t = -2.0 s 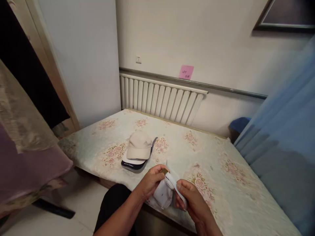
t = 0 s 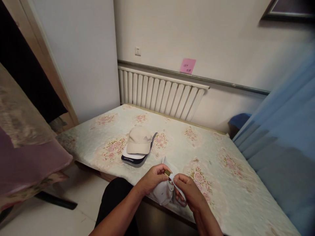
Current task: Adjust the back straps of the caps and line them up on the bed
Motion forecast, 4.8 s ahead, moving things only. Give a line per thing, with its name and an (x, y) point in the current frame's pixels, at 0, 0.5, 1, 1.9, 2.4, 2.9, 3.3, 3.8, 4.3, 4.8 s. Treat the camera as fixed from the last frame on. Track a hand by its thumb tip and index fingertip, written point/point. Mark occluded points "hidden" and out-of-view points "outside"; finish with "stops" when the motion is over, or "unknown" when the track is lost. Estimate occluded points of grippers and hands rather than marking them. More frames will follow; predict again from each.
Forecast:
left hand: (170, 178)/(170, 174) (172, 180)/(172, 176) (174, 179)/(173, 175) (172, 183)/(174, 179) (170, 184)/(172, 179) (171, 185)/(172, 181) (170, 184)/(172, 178) (170, 185)/(171, 180) (168, 183)/(170, 178) (168, 182)/(169, 177)
right hand: (173, 177)/(175, 186) (173, 178)/(175, 185) (174, 176)/(177, 184) (174, 181)/(176, 186) (172, 184)/(172, 185) (174, 183)/(175, 183) (174, 186)/(176, 192) (174, 185)/(174, 189) (172, 186)/(171, 188) (175, 199)/(173, 198)

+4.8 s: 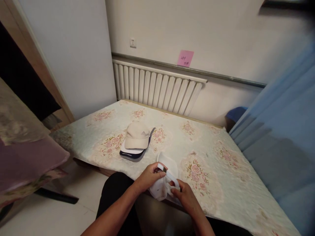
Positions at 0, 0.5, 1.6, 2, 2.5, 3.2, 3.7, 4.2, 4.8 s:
white baseball cap: (164, 180) (164, 181) (169, 184) (168, 186) stops
left hand: (165, 175)/(166, 170) (162, 171)/(161, 167) (162, 175)/(160, 176) (164, 177)/(161, 178) (163, 178)/(162, 180) (160, 180)/(157, 180) stops
right hand: (172, 190)/(171, 189) (172, 190)/(172, 188) (180, 182)/(181, 180) (175, 184)/(173, 181) (166, 182)/(165, 182) (170, 184)/(169, 184) (170, 187)/(169, 186) stops

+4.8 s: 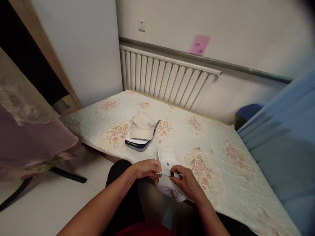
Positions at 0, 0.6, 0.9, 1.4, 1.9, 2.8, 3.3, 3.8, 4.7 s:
left hand: (162, 172)/(159, 171) (160, 172)/(158, 172) (161, 173)/(159, 174) (169, 176)/(166, 180) (168, 177)/(166, 179) (168, 176)/(163, 177) (166, 174)/(162, 175) (164, 176)/(162, 177) (166, 176)/(164, 177)
right hand: (174, 178)/(172, 176) (173, 179)/(173, 178) (173, 180)/(173, 179) (171, 179)/(171, 179) (172, 181)/(173, 181) (172, 180)/(172, 178) (173, 179)/(173, 175) (170, 177)/(173, 184) (171, 176)/(174, 181)

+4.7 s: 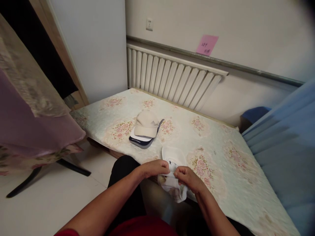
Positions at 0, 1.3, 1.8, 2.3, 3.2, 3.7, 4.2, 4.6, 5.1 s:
white baseball cap: (173, 176) (173, 176) (174, 176) (203, 122) (176, 136) (175, 136) stops
left hand: (170, 173)/(168, 174) (171, 173)/(168, 173) (169, 154)/(169, 156) (167, 137)/(166, 140) (169, 142)/(168, 141) (169, 144)/(171, 139) (169, 144)/(170, 142) (169, 145)/(169, 142) (168, 139)/(168, 142)
right hand: (174, 173)/(177, 178) (174, 173)/(178, 178) (179, 165)/(180, 170) (224, 107)/(222, 110) (168, 146)/(169, 148) (167, 148)/(168, 149) (173, 138)/(173, 133) (172, 140)/(173, 136) (173, 140)/(173, 137)

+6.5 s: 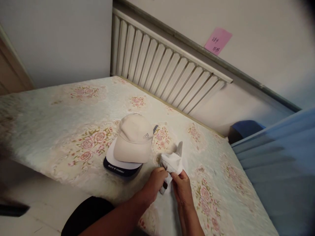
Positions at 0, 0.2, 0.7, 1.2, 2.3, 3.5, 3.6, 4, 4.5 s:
left hand: (167, 176)/(164, 177) (167, 175)/(165, 177) (169, 173)/(166, 176) (170, 173)/(167, 177) (172, 172)/(170, 176) (171, 174)/(169, 177) (171, 175)/(169, 177) (170, 176)/(169, 177) (168, 177)/(168, 180)

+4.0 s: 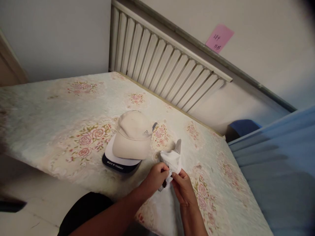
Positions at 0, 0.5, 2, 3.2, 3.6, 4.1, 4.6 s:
left hand: (169, 173)/(168, 174) (167, 174)/(167, 176) (167, 174)/(164, 179) (167, 174)/(164, 176) (168, 175)/(164, 175) (168, 184)/(167, 176) (170, 177)/(171, 181)

